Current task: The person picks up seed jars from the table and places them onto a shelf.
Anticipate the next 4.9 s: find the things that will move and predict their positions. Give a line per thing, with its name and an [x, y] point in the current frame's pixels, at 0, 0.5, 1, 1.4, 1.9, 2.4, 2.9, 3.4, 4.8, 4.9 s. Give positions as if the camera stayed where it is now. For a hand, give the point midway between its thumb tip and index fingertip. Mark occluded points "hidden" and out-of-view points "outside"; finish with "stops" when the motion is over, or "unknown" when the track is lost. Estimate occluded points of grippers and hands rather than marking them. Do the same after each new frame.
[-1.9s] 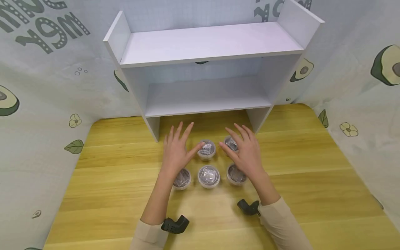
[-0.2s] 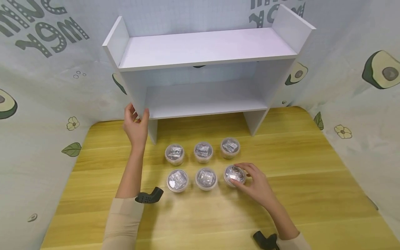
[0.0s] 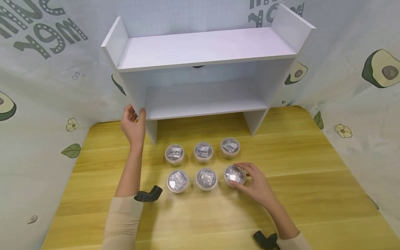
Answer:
clear seed jar with red label: [235, 176] [235, 176] [234, 176] [237, 175] [243, 168] [245, 162] [243, 156] [248, 137] [269, 90] [270, 86]
right hand: [240, 175] [239, 175] [239, 177] [242, 175] [247, 168] [249, 162] [246, 156] [251, 138] [276, 86] [279, 81]

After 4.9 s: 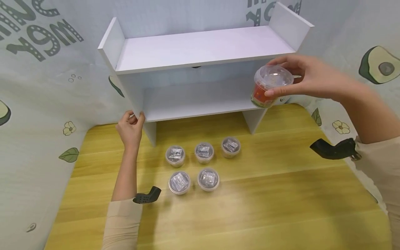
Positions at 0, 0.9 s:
clear seed jar with red label: [271, 85] [274, 41]
right hand: [278, 80] [284, 28]

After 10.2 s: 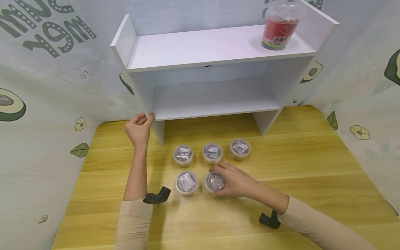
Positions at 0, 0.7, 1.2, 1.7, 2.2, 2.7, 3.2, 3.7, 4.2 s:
clear seed jar with red label: [216, 182] [215, 183] [215, 182] [215, 182] [222, 171] [230, 158] [235, 139] [242, 124] [245, 108]
right hand: [219, 185] [219, 185] [219, 185] [219, 185] [225, 174] [233, 161] [237, 143] [244, 124] [248, 106]

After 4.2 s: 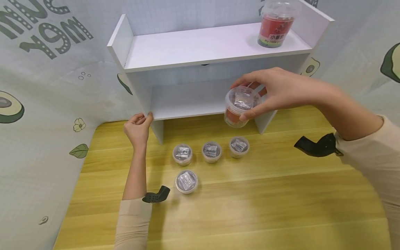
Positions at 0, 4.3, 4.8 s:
clear seed jar with red label: [241, 106] hidden [223, 31]

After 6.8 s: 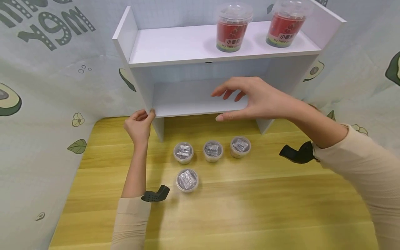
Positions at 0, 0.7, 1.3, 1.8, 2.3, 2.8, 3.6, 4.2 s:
right hand: [224, 107] [209, 134] [200, 150] [193, 164] [190, 171] [189, 179] [190, 185] [191, 182]

